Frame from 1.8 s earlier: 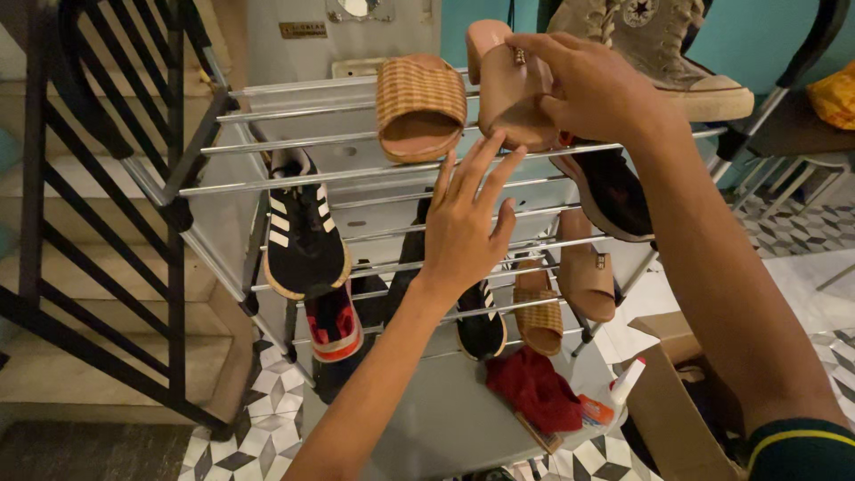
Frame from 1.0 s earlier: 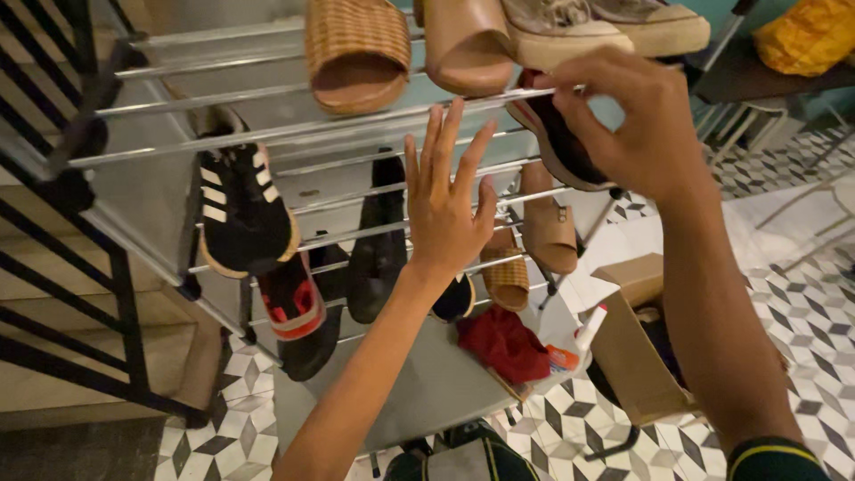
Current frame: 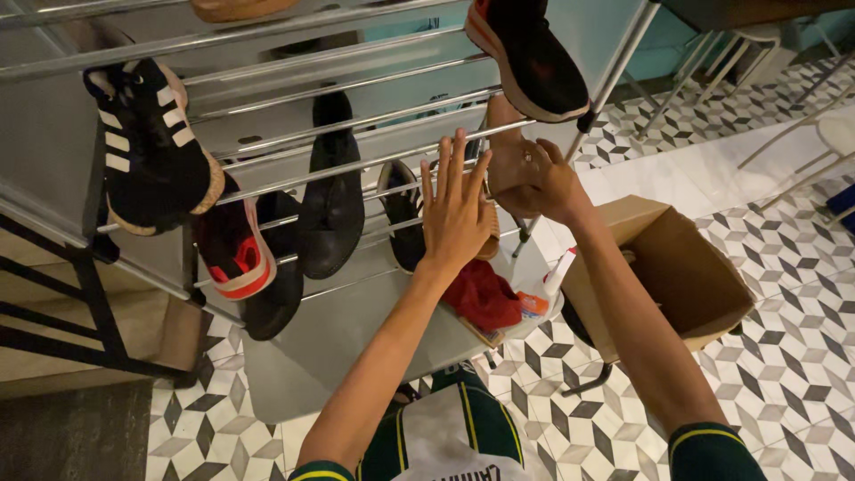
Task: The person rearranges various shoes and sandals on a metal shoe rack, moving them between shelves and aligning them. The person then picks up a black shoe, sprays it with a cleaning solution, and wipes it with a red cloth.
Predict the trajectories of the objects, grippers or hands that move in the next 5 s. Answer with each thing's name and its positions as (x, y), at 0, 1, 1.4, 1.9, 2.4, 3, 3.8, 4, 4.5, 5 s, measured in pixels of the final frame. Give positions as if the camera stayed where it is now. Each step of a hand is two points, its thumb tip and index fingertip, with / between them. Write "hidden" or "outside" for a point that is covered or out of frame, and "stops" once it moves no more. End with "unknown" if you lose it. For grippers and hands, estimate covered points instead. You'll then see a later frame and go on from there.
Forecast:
woven brown slide sandal: (243, 7) (243, 7) (243, 7) (243, 7) outside outside outside stops
tan heeled sandal with buckle: (512, 160) (520, 223) (562, 238) (483, 30) outside outside outside outside outside outside
left hand: (484, 201)/(487, 149) (473, 205)/(472, 151) (397, 168)/(389, 98) (265, 44)/outside (259, 46)/(225, 0) (185, 38)/(155, 8) (266, 47)/outside (300, 44)/outside (289, 45)/outside (277, 28)/outside
right hand: (523, 189)/(524, 145) (551, 240)/(555, 199) (626, 260)/(618, 210) (558, 62)/outside outside outside outside outside (389, 37)/outside (397, 32)/outside

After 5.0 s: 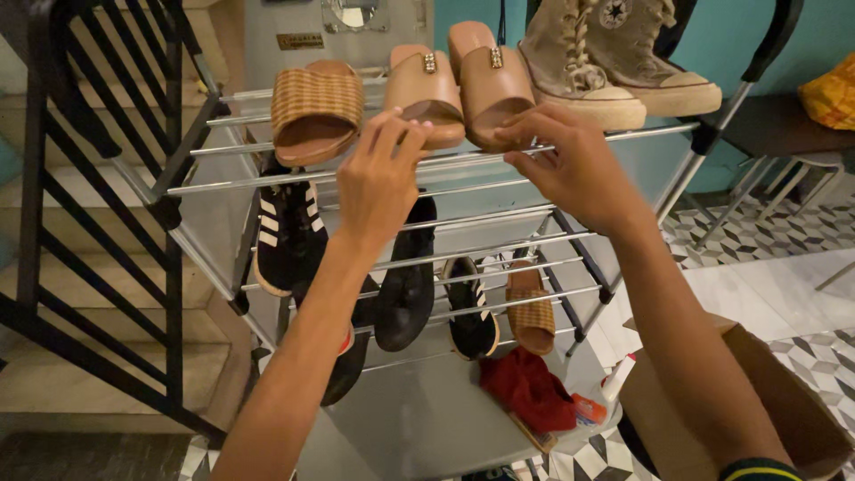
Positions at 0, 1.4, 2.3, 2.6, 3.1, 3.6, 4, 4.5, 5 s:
tan heeled sandal with buckle: (492, 86) (494, 94) (494, 94) (492, 94) (489, 95) (502, 105) stops
tan heeled sandal with buckle: (422, 96) (426, 102) (435, 108) (438, 109) (433, 109) (426, 112) stops
left hand: (420, 151)/(426, 127) (440, 155)/(417, 62) (409, 123)/(436, 63) (410, 128)/(433, 69) (432, 127)/(426, 50) (430, 126)/(409, 60) (384, 184)/(375, 132) (390, 297)/(382, 258) (404, 333)/(387, 293)
right hand: (511, 160)/(504, 136) (508, 160)/(513, 144) (509, 161)/(514, 137) (511, 161)/(514, 137) (512, 161)/(511, 133) (503, 159)/(500, 124) (477, 189)/(479, 146) (450, 278)/(449, 250) (429, 313)/(443, 279)

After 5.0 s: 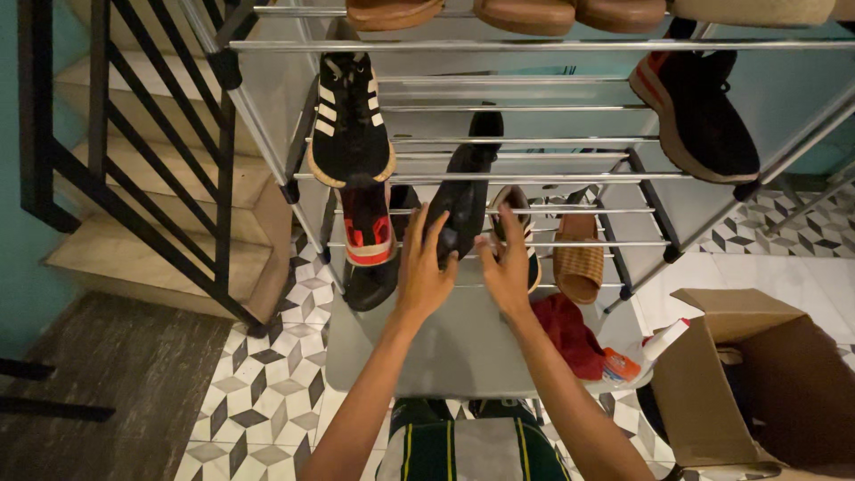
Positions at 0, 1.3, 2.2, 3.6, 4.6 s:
woven brown slide sandal: (394, 11) (394, 11) (394, 11) (394, 11) outside
black leather lace-up boot: (465, 190) (475, 224) (559, 323) (585, 104) outside
left hand: (454, 254)/(445, 210) (484, 300)/(471, 255) (562, 425)/(565, 381) (537, 286)/(554, 239) (406, 71)/(409, 30)
right hand: (482, 239)/(502, 207) (479, 261)/(496, 236) (566, 382)/(571, 343) (567, 257)/(625, 151) (512, 100)/(554, 23)

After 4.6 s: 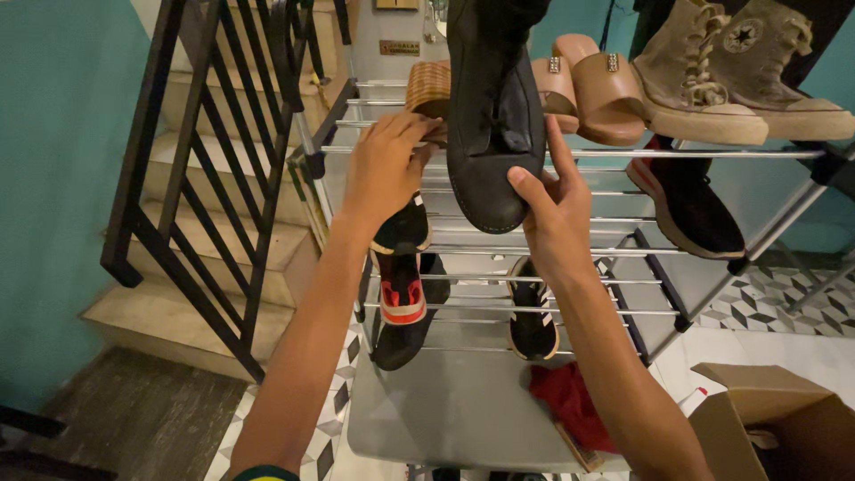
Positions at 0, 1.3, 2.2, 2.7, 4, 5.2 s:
woven brown slide sandal: (429, 91) (360, 99) (360, 99) (360, 99) (360, 99) (350, 97)
tan heeled sandal with buckle: (554, 91) (554, 91) (554, 91) (538, 96) (526, 90) (534, 104)
black leather lace-up boot: (493, 100) (456, 97) (460, 91) (465, 85) (457, 86) (451, 107)
left hand: (432, 151)/(437, 122) (407, 181)/(408, 115) (446, 175)/(476, 134) (452, 170)/(474, 129) (459, 171)/(468, 129) (332, 154)/(343, 110)
right hand: (516, 174)/(548, 119) (474, 138)/(497, 116) (545, 148)/(546, 87) (542, 140)/(527, 115) (541, 160)/(528, 129) (504, 187)/(498, 134)

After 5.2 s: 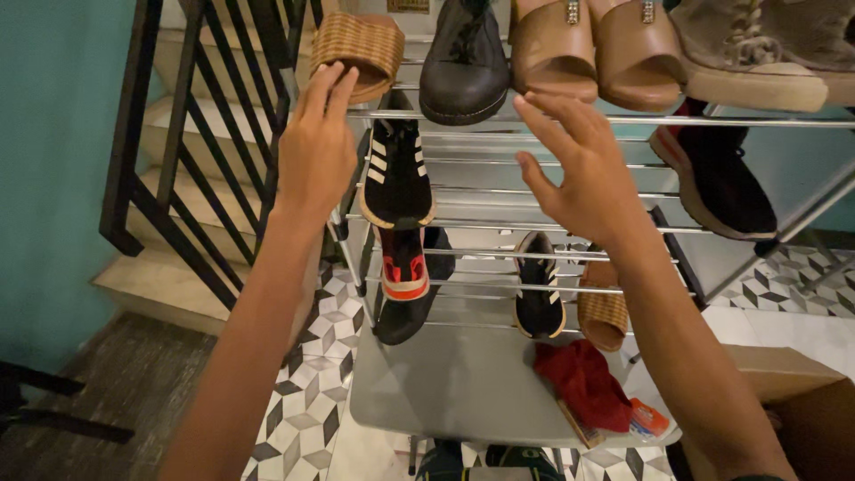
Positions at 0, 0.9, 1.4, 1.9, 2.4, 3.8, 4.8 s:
woven brown slide sandal: (357, 56) (355, 64) (322, 102) (428, 245) (523, 211) (533, 190) (533, 190)
left hand: (338, 120)/(349, 71) (338, 115)/(343, 84) (282, 188)/(267, 159) (388, 319)/(392, 308) (478, 277)/(500, 264) (475, 296)/(486, 274) (415, 340)/(392, 300)
right hand: (521, 159)/(518, 100) (484, 213)/(481, 163) (454, 243)/(446, 203) (491, 251)/(466, 231) (562, 213)/(545, 192) (588, 245)/(580, 224) (468, 339)/(467, 323)

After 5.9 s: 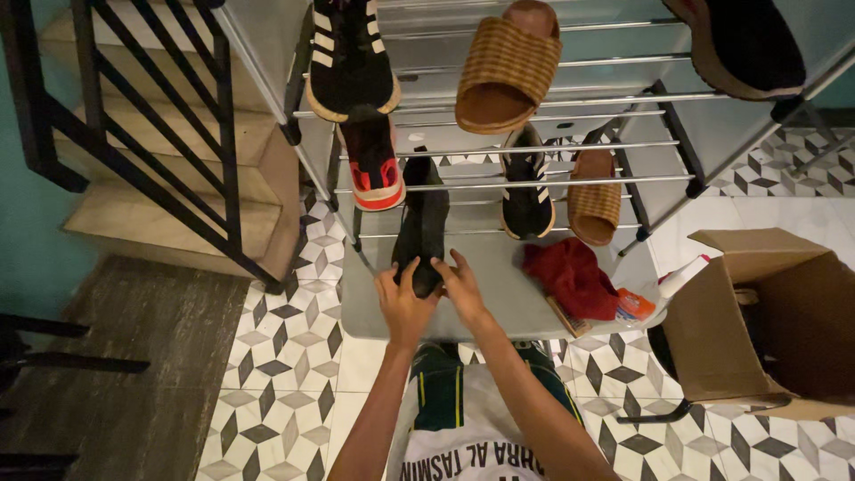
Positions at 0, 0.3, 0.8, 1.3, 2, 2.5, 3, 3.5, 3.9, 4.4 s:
black leather lace-up boot: (421, 227) (430, 246) (431, 281) (403, 305) hidden outside outside outside outside outside
left hand: (440, 285)/(417, 260) (445, 309)/(425, 280) (459, 346)/(440, 319) (460, 376)/(439, 350) (440, 318)/(397, 309) (395, 184)/(310, 153) (331, 11)/outside outside outside outside
right hand: (435, 261)/(450, 251) (436, 279)/(434, 272) (450, 317)/(452, 303) (448, 338)/(454, 309) (422, 294)/(428, 220) (377, 149)/(383, 52) outside outside outside outside

